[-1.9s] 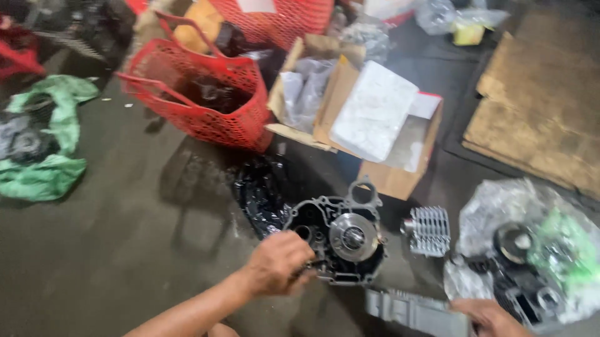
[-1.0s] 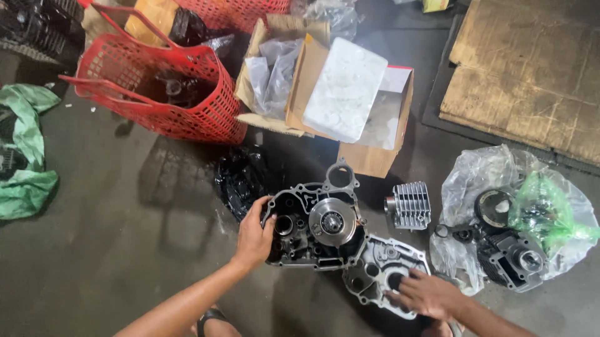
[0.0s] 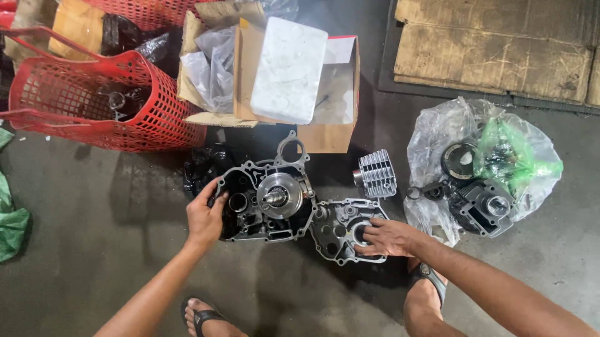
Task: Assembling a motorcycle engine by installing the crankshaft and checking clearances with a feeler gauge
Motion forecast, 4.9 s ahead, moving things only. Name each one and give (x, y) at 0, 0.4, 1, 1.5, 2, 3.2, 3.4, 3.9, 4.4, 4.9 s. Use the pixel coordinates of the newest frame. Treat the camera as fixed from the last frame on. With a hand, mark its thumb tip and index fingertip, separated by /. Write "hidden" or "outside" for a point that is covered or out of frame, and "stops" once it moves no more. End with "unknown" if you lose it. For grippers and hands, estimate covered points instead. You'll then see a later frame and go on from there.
silver crankcase half: (349, 231) (344, 236) (356, 240) (356, 228) (351, 219) (338, 227) stops
right hand: (365, 250)/(356, 247) (361, 257)/(350, 253) (384, 231)/(378, 236) (390, 210)/(395, 219) (385, 212)/(389, 218) (305, 190)/(301, 180) (315, 186)/(311, 174) (330, 173)/(321, 169) (332, 174)/(326, 167) (331, 174)/(327, 167)

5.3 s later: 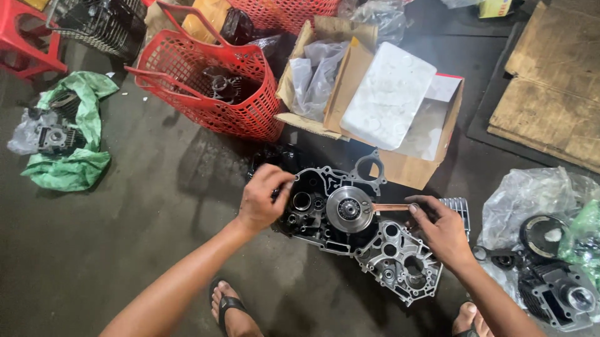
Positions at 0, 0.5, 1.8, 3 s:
left hand: (293, 187)/(296, 177) (300, 211)/(302, 211) (248, 217)/(252, 211) (254, 209)/(254, 204)

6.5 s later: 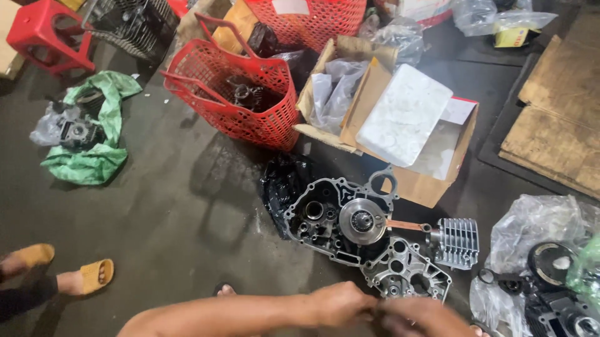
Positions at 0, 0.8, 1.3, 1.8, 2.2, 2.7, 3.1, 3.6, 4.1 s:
short dark metal tool: (375, 310) hidden hidden hidden (412, 243) (410, 242) (415, 244) hidden hidden
left hand: (360, 324)/(375, 318) (388, 224)/(375, 237) (384, 213)/(370, 236) (387, 214)/(374, 236) (397, 225)/(369, 239) (397, 220)/(376, 237) (395, 222)/(367, 238) (389, 218)/(364, 236) (397, 220)/(367, 235)
right hand: (401, 319)/(392, 294) (421, 237)/(422, 227) (413, 238)/(412, 227) (412, 241)/(406, 232) (403, 244)/(396, 236) (399, 239)/(391, 232) (403, 241)/(400, 237) (411, 252)/(407, 249) (430, 235)/(423, 231)

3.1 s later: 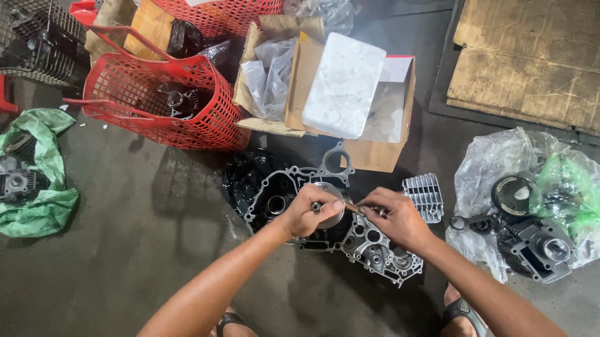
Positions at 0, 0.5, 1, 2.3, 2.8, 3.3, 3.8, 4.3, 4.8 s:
short dark metal tool: (375, 210) hidden hidden hidden hidden hidden (393, 202) stops
left hand: (344, 197)/(321, 219) (338, 194)/(319, 218) (345, 195)/(321, 216) (340, 186)/(324, 212) (339, 186)/(326, 212) (328, 219)/(322, 188) (327, 218)/(325, 187) (327, 217)/(327, 188) (327, 219)/(330, 190)
right hand: (363, 209)/(360, 206) (375, 218)/(370, 215) (388, 197)/(382, 194) (387, 199)/(381, 196) (388, 197)/(381, 194) (381, 203)/(379, 191) (381, 204)/(376, 196) stops

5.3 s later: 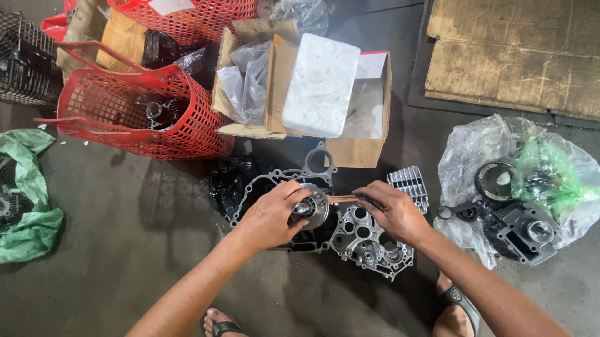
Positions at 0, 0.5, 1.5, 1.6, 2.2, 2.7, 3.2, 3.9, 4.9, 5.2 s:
long thin metal rod: hidden hidden hidden hidden hidden (343, 120) (383, 115) (375, 205) (364, 207) (362, 206)
short dark metal tool: (371, 201) (371, 200) (371, 200) (370, 200) (371, 165) hidden hidden hidden hidden hidden
left hand: (307, 223)/(310, 194) (304, 224)/(310, 195) (306, 218)/(305, 194) (307, 218)/(310, 192) (313, 224)/(312, 180) (316, 218)/(309, 183) (317, 220)/(309, 183) (320, 219)/(313, 183) stops
right hand: (361, 203)/(355, 194) (361, 203)/(355, 193) (360, 202)/(354, 193) (360, 202)/(354, 193) (363, 166)/(360, 159) (341, 139)/(342, 140) (387, 109)/(385, 112) (394, 213)/(382, 205) (377, 207)/(377, 205) (378, 203)/(375, 203)

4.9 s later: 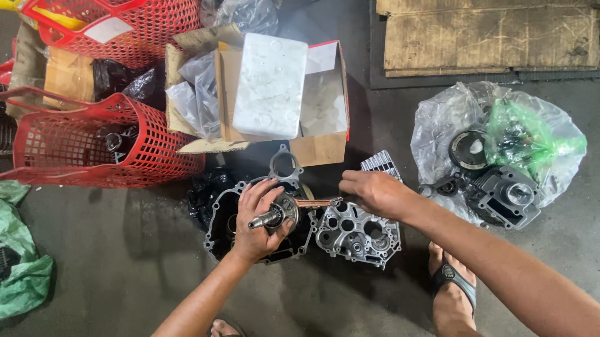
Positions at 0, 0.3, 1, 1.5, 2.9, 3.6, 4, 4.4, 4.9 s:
long thin metal rod: (339, 199) (339, 198) (335, 227) (311, 249) (313, 244) (319, 225) (362, 202) hidden hidden
left hand: (296, 220)/(284, 187) (295, 219)/(284, 186) (256, 247)/(256, 243) (286, 258)/(285, 249) (285, 254)/(283, 247) (266, 247)/(262, 239) (313, 281)/(311, 277) (246, 226)/(246, 214) (249, 226)/(236, 185)
right hand: (353, 197)/(352, 196) (354, 193)/(351, 193) (349, 235)/(351, 228) (339, 254)/(342, 249) (346, 250)/(346, 233) (362, 225)/(357, 211) (368, 199)/(355, 202) (378, 205)/(355, 193) (360, 206)/(347, 202)

